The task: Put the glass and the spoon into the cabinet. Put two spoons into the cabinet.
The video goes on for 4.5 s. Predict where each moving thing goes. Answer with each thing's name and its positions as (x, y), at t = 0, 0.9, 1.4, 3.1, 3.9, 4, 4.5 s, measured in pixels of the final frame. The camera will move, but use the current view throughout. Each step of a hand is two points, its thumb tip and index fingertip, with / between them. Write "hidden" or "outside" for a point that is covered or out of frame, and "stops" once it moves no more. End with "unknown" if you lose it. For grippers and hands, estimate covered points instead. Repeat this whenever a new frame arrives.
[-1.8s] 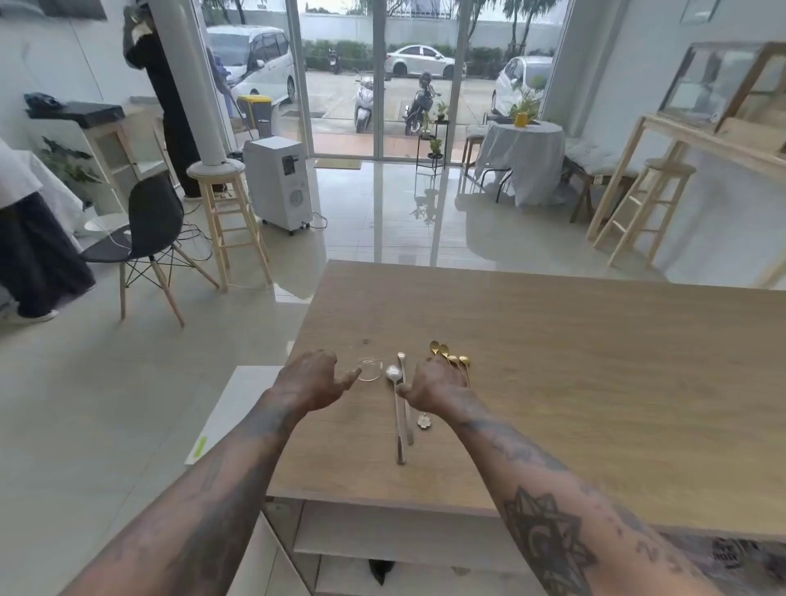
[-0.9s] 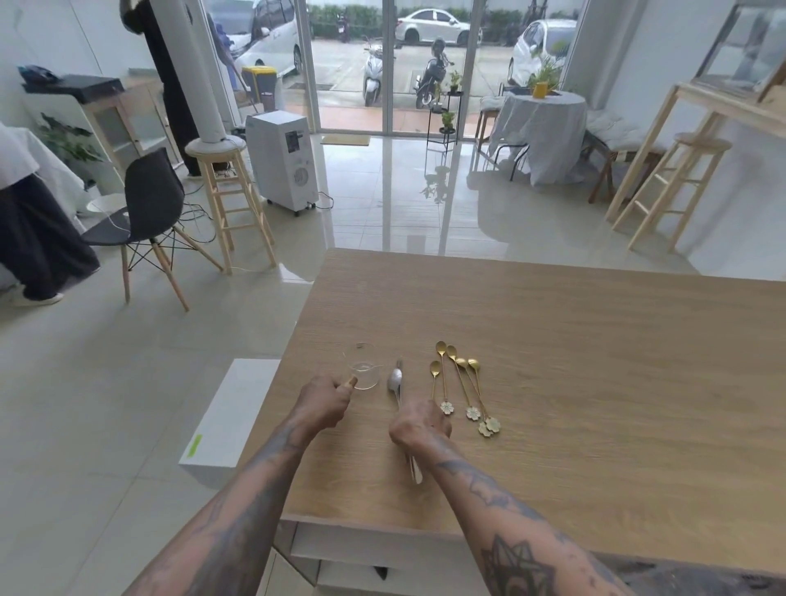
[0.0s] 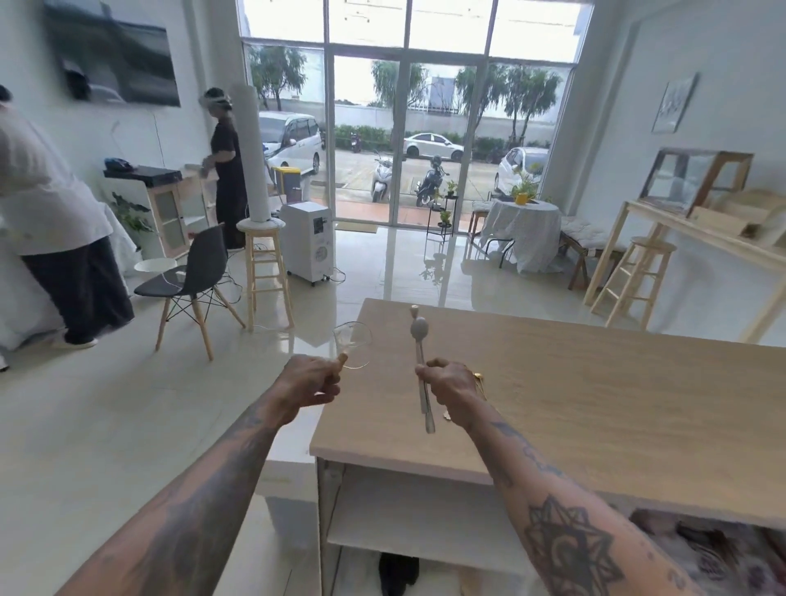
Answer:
small glass cup with wooden handle: (351, 344) (350, 558) (365, 494) (361, 482) stops
pair of long silver spoons: (422, 369) outside (402, 519) (394, 499) stops
gold spoon with flower end: (451, 395) (451, 395) (451, 395) (451, 395) (451, 395) (450, 398) (436, 384)
left hand: (348, 360)/(345, 372) (343, 577)/(339, 593) (361, 514)/(364, 519) (306, 402)/(308, 417) (452, 390)/(448, 396) (454, 393)/(448, 399) (439, 388)/(433, 390)
right hand: (419, 368)/(420, 372) outside (400, 525)/(401, 529) (559, 417)/(560, 429) (473, 371)/(472, 380) (467, 373)/(467, 383) (457, 378)/(462, 383)

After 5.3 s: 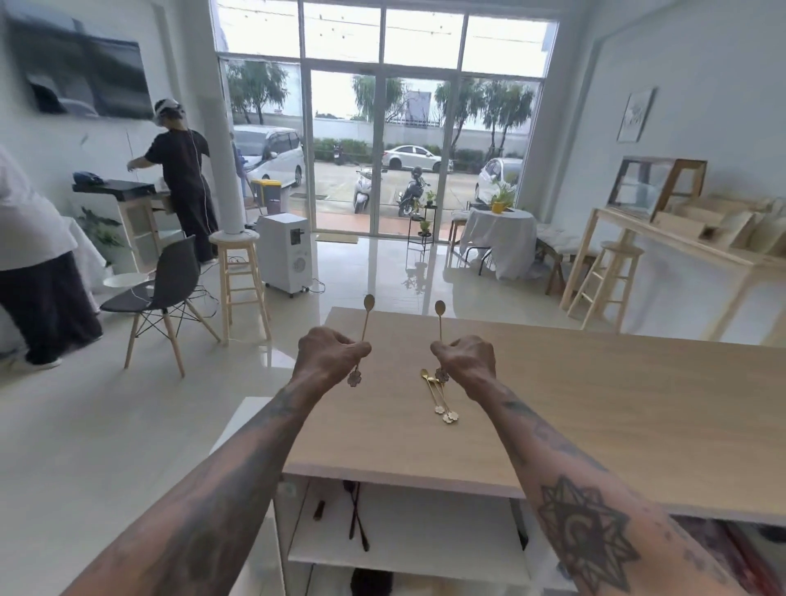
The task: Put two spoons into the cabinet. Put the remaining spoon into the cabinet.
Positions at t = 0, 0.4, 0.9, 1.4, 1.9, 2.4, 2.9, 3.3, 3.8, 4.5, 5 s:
gold spoon with flower end: (362, 340) (316, 455) (347, 563) (368, 507) stops
gold spoon with flower end: (441, 340) (414, 445) (410, 574) (395, 514) stops
pair of gold spoons with flower ends: (435, 396) (435, 396) (435, 396) (435, 396) (435, 396) (435, 396) (435, 396) (435, 396) (434, 395) (429, 394) (405, 344)
gold spoon with flower end: (443, 399) (443, 399) (443, 399) (443, 399) (443, 399) (443, 399) (443, 399) (443, 399) (444, 399) (457, 396) (464, 353)
left hand: (366, 347)/(361, 361) (320, 463)/(312, 482) (351, 566)/(341, 581) (372, 510)/(357, 495) (349, 514)/(340, 523) (286, 495)/(275, 520) (349, 361)/(348, 370) (412, 382)/(413, 388) (443, 379)/(434, 391) (436, 384)/(429, 385) (415, 337)/(407, 351)
right hand: (439, 350)/(451, 369) (414, 443)/(426, 472) (408, 577)/outside (394, 517)/(402, 525) (423, 519)/(426, 531) (528, 550)/(537, 576) (507, 384)/(507, 397) (465, 377)/(468, 384) (444, 379)/(450, 391) (451, 378)/(462, 379) (456, 332)/(476, 337)

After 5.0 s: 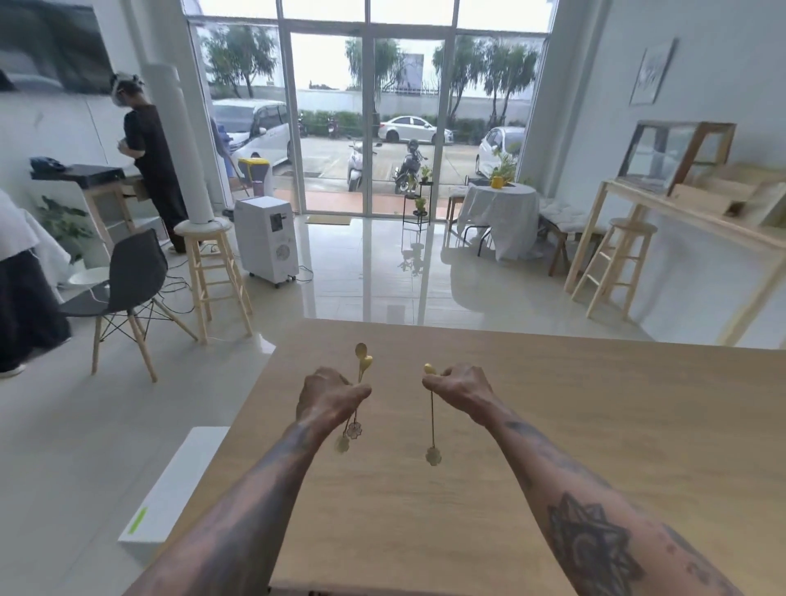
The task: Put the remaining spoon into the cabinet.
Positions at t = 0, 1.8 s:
pair of gold spoons with flower ends: (356, 394) (313, 572)
left hand: (368, 388)/(356, 408) (318, 569)/(307, 558)

